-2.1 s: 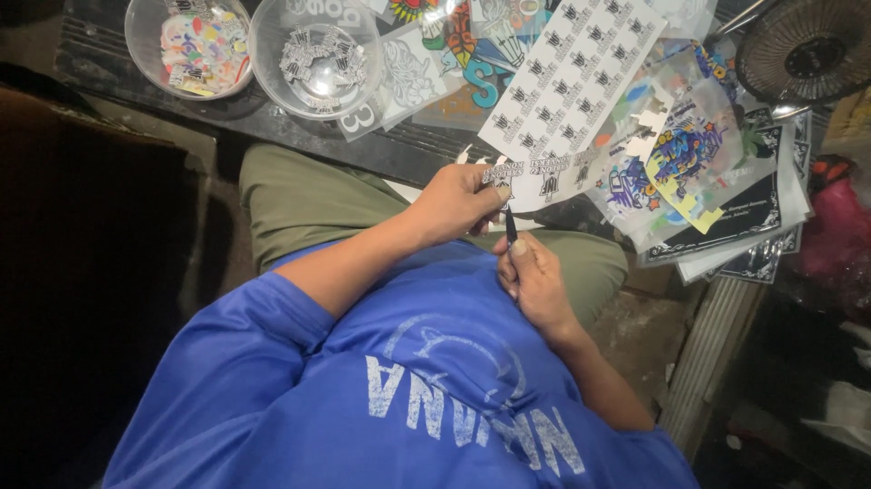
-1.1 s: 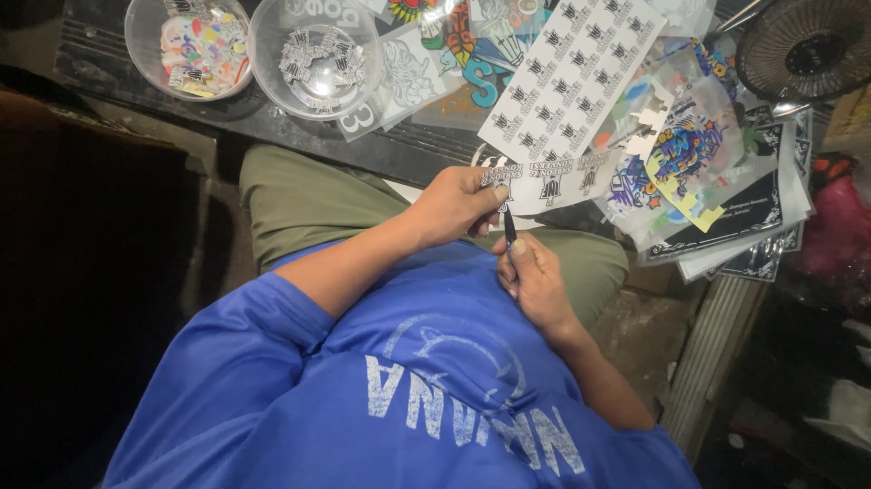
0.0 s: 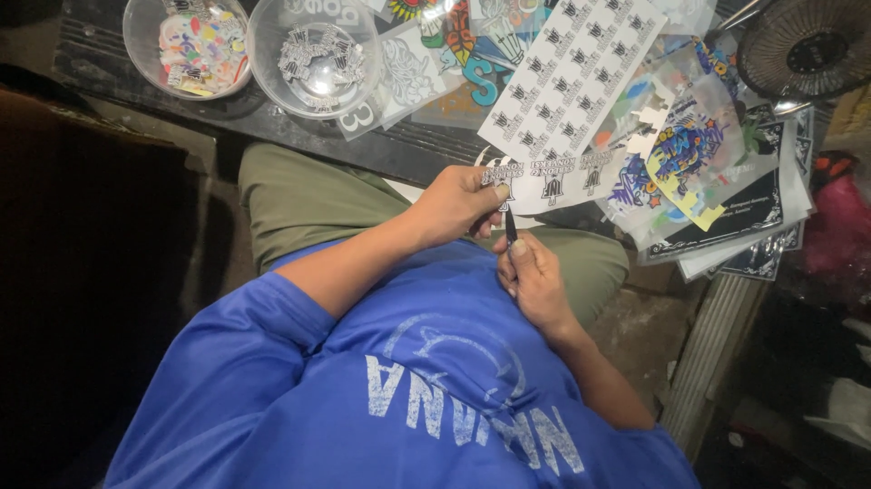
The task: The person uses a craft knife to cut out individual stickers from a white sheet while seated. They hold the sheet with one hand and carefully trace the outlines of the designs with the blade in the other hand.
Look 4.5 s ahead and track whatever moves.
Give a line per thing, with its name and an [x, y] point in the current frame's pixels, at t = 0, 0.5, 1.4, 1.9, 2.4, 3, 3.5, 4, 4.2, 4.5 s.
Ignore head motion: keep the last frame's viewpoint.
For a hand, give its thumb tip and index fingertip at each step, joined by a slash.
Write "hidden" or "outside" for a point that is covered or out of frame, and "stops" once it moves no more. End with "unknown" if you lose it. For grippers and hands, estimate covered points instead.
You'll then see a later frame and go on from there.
white sticker strip with black logos: [551, 181] [551, 182] [552, 181] [546, 171] [543, 175] [531, 185] [496, 141] [498, 143] [496, 141] [506, 142]
small black-bladed craft snips: [512, 235] [512, 234] [513, 235] [515, 238] [547, 217] [547, 221] [527, 237] [519, 233] stops
left hand: [502, 190]/[503, 206] [503, 190]/[506, 205] [503, 190]/[504, 206] [501, 185]/[503, 199] [512, 210]/[508, 206] [505, 212]/[503, 213] [485, 177]/[484, 168] [489, 182]/[490, 168] [491, 184]/[491, 166] [493, 188]/[495, 172]
right hand: [517, 239]/[494, 250] [519, 237]/[492, 249] [518, 238]/[494, 248] [523, 239]/[497, 244] [534, 211]/[529, 243] [523, 218]/[525, 224] [541, 225]/[511, 215] [530, 230]/[501, 231] stops

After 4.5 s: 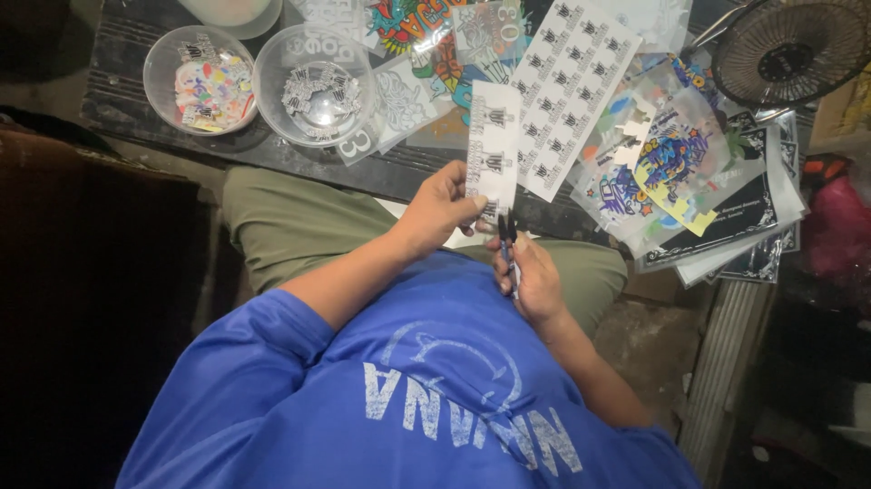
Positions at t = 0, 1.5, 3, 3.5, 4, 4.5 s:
white sticker strip with black logos: [491, 158] [504, 173] [490, 164] stops
left hand: [481, 201]/[483, 186] [499, 223]/[502, 218] [506, 216]/[501, 218] [501, 214]/[499, 219] stops

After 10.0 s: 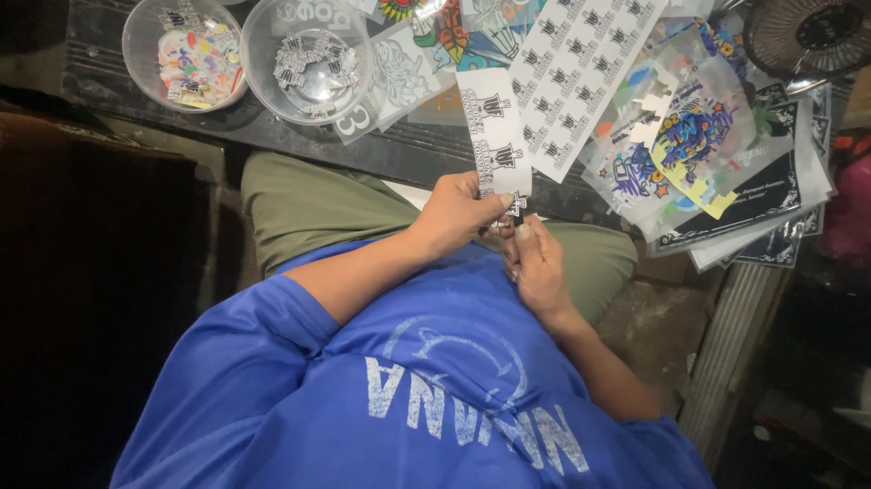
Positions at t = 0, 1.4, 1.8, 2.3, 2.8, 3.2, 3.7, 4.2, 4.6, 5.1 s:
white sticker strip with black logos: [501, 149] [536, 174] [534, 168] [529, 175] [531, 167] [536, 170] [534, 163] [522, 184] [506, 148] [510, 149]
small black-bladed craft snips: [519, 224] [541, 238] [543, 230] [539, 238] [525, 235] [514, 229] [545, 238] [554, 234] [522, 240] [515, 242]
left hand: [514, 202]/[509, 205] [495, 199]/[491, 187] [500, 198]/[497, 195] [480, 178]/[481, 177] [485, 175]/[489, 172] [488, 179]/[491, 176] [493, 187]/[495, 172] [509, 213]/[509, 212] [498, 180]/[498, 180] [494, 176]/[498, 181]
right hand: [522, 225]/[500, 236] [554, 218]/[534, 192] [553, 222]/[531, 190] [542, 220]/[525, 200] [539, 226]/[509, 213] [523, 226]/[496, 219] [555, 232]/[531, 211] [571, 223]/[551, 200] [532, 230]/[504, 216] [522, 233]/[495, 227]

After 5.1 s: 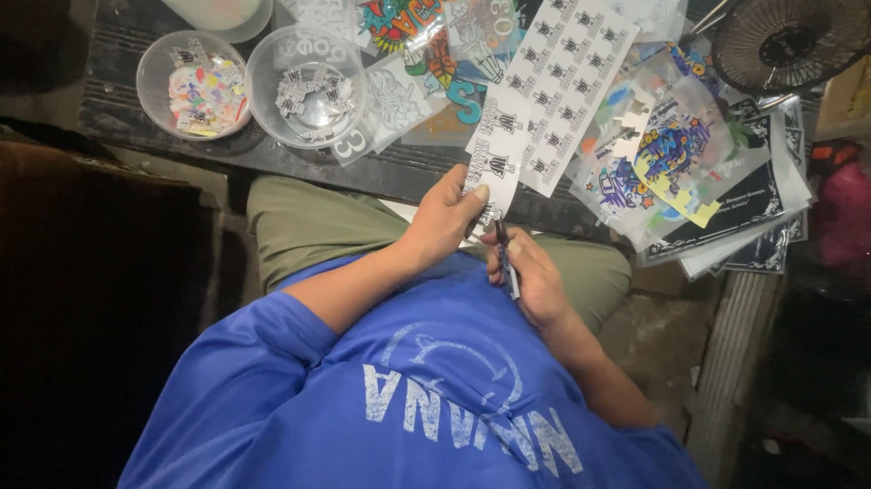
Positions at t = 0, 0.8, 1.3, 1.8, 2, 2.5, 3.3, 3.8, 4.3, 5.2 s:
white sticker strip with black logos: [495, 163] [497, 168] [493, 166] [492, 166] [491, 166] [488, 169] [532, 192] [519, 194] [512, 189] [517, 201]
small black-bladed craft snips: [505, 251] [508, 246] [512, 246] [511, 242] [509, 242] [516, 253] [535, 241] [529, 244] [506, 244] [496, 237]
left hand: [482, 188]/[486, 193] [501, 207]/[501, 202] [505, 213]/[505, 207] [500, 207]/[500, 202] [506, 211]/[507, 206] [480, 204]/[486, 193] [493, 204]/[485, 198] [478, 191]/[475, 198] [475, 187]/[473, 198] [476, 193]/[477, 207]
right hand: [511, 243]/[486, 238] [516, 237]/[492, 242] [518, 236]/[495, 244] [515, 238]/[493, 241] [515, 238]/[493, 243] [525, 238]/[498, 237] [546, 208]/[545, 217] [541, 215]/[526, 216] [515, 236]/[489, 225] [501, 237]/[481, 247]

